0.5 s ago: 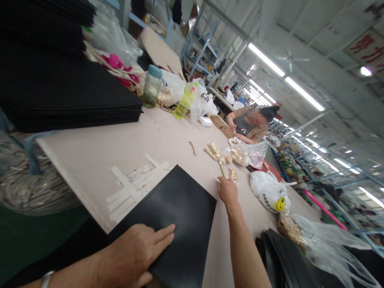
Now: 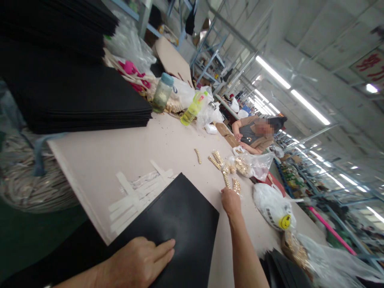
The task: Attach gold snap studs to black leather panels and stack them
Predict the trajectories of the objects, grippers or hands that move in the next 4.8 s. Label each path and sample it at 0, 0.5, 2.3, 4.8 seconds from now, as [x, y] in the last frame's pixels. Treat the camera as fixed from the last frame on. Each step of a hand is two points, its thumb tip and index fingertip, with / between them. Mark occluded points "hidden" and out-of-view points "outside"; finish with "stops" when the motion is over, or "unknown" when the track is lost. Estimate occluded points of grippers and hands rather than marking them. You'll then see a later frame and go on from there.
black leather panel: [178, 239] [175, 241] outside outside
gold snap stud: hidden [176, 249] [268, 265] hidden
right hand: [225, 192]/[222, 192] [179, 249]/[178, 250] outside/[286, 270] outside

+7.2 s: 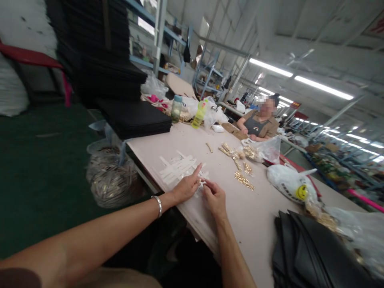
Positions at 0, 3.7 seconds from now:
black leather panel: [133, 112] [191, 185]
left hand: [199, 183]/[201, 164] [179, 210]/[175, 218]

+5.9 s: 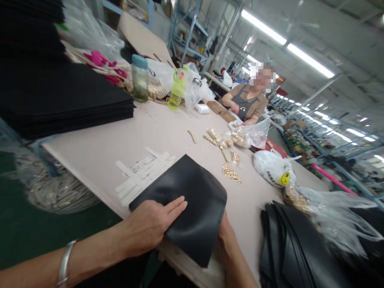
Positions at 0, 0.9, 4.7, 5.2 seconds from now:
black leather panel: [66, 88] [66, 88] [66, 88] [58, 89]
left hand: [154, 226]/[185, 204] [168, 243]/[182, 219] [126, 161]/[134, 149] [73, 111]/[63, 106]

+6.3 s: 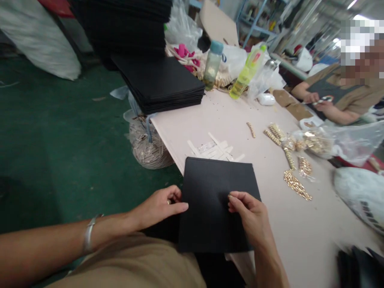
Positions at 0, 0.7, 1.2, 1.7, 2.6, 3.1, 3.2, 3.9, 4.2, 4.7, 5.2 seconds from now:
black leather panel: [216, 204] [220, 197] [222, 192] [249, 196] [245, 197] [242, 195] [245, 194] [241, 193] [241, 192] [239, 191] [237, 190]
gold snap stud: hidden hidden hidden hidden hidden hidden [287, 195] [239, 204] stops
right hand: [230, 196]/[229, 196] [216, 197]/[216, 199] [220, 188]/[228, 189] [284, 203]/[280, 195] [293, 184]/[289, 183] unknown

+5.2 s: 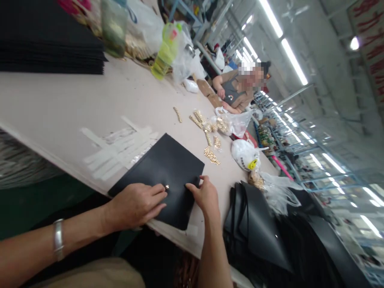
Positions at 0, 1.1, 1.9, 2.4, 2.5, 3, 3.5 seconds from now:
black leather panel: [165, 178] [158, 171] [309, 244] [250, 195] stops
gold snap stud: [167, 187] [153, 175] [265, 216] hidden hidden hidden hidden
left hand: [162, 203]/[165, 200] [139, 144]/[140, 148] [139, 144]/[132, 143] [131, 129]/[151, 129] [133, 135]/[153, 130] [129, 152]/[145, 131] [139, 178]/[148, 136]
right hand: [188, 184]/[199, 178] [188, 166]/[194, 162] [316, 238]/[318, 241] unknown

